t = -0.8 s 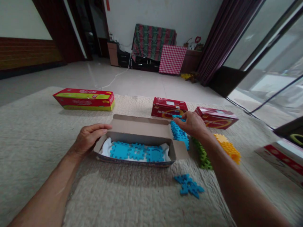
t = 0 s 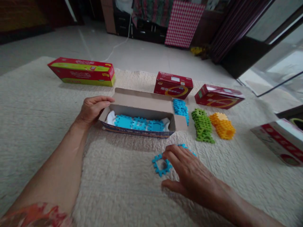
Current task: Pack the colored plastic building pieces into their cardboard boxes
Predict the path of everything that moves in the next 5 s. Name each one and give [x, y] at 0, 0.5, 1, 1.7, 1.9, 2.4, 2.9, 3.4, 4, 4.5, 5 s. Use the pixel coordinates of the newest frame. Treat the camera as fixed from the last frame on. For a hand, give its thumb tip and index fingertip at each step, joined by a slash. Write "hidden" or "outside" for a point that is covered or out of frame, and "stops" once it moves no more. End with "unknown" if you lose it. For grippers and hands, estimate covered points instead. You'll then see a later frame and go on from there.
blue square frame piece: [162, 165] [158, 158] [124, 116] [121, 121] stops
blue piece with arched opening: hidden hidden hidden hidden hidden hidden [188, 108] [189, 119] [190, 120] [189, 121] [185, 104]
right hand: [165, 181]/[162, 162] [164, 167]/[154, 152] [121, 121]/[119, 111] [182, 94]/[181, 96] [187, 107]/[184, 101] [173, 98]/[180, 99] [185, 106]/[189, 105] [191, 124]/[186, 109] [193, 122]/[186, 114] [191, 123]/[184, 115] [182, 109]/[178, 94]

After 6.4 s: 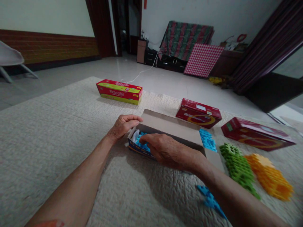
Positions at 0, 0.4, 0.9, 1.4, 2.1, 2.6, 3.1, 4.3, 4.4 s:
blue piece with arched opening: [143, 142] [143, 142] [162, 150] [162, 150] [162, 150] [162, 150] hidden hidden hidden
solid blue square piece: hidden hidden hidden hidden [214, 155] [211, 139] [164, 145] [162, 150] [162, 150]
right hand: [152, 147]/[141, 147] [151, 149]/[141, 150] [213, 121]/[205, 121] [219, 157]/[214, 144] [210, 158]/[211, 150] [215, 145]/[214, 133] [164, 152]/[166, 143] [213, 157]/[209, 147] [211, 156]/[208, 148]

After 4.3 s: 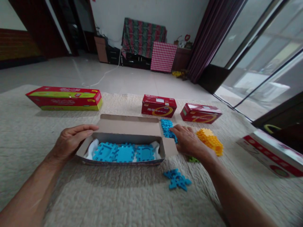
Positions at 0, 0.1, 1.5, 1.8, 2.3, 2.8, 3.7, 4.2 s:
blue piece with arched opening: [173, 134] [173, 134] [151, 144] [150, 148] [146, 153] stops
blue square frame piece: hidden hidden hidden hidden [169, 132] [170, 130] [154, 141] [130, 146]
right hand: [174, 142]/[171, 134] [173, 141]/[170, 135] [150, 152]/[147, 137] [147, 156]/[146, 141] [175, 124]/[173, 125] [173, 136]/[170, 127] [153, 150]/[151, 133] [126, 156]/[128, 142]

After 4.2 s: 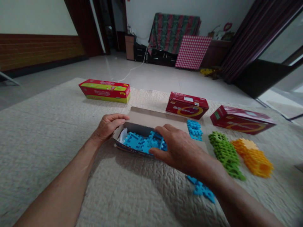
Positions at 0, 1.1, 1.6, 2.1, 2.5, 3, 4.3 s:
blue square frame piece: [157, 141] [151, 146] stops
blue four-pane window piece: hidden hidden [192, 124] [200, 120] [160, 132] [135, 136] [134, 141]
right hand: [154, 149]/[155, 137] [202, 125]/[192, 118] [195, 126]/[188, 121] [199, 122]/[197, 117] [159, 139]/[159, 129] [130, 141]/[130, 131] [196, 130]/[192, 124]

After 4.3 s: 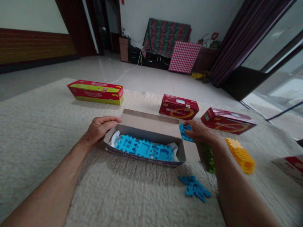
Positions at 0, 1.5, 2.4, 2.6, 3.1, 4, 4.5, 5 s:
blue piece with rounded opening: [187, 130] [170, 149] [166, 153] stops
blue open frame piece: hidden hidden [184, 131] [184, 132] [188, 128] [146, 148] stops
right hand: [188, 131]/[184, 126] [175, 157]/[169, 147] [187, 136]/[182, 129] [187, 135]/[183, 130] [190, 131]/[187, 125] [148, 153]/[147, 141] [193, 127]/[188, 121] [190, 135]/[181, 128]

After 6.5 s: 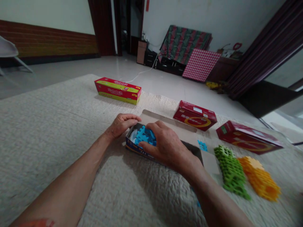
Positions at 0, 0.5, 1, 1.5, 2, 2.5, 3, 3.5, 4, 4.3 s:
blue four-pane window piece: [203, 146] [203, 146] [201, 145] [199, 144] [199, 146] [200, 146] [202, 145] [210, 148] [195, 157] [188, 159]
right hand: [142, 143]/[145, 131] [207, 133]/[205, 126] [205, 151]/[198, 140] [198, 146]/[201, 141] [202, 149]/[193, 141] [202, 149]/[197, 143] [202, 149]/[200, 142] [214, 158]/[204, 139] [199, 166]/[190, 148] [203, 161]/[195, 146]

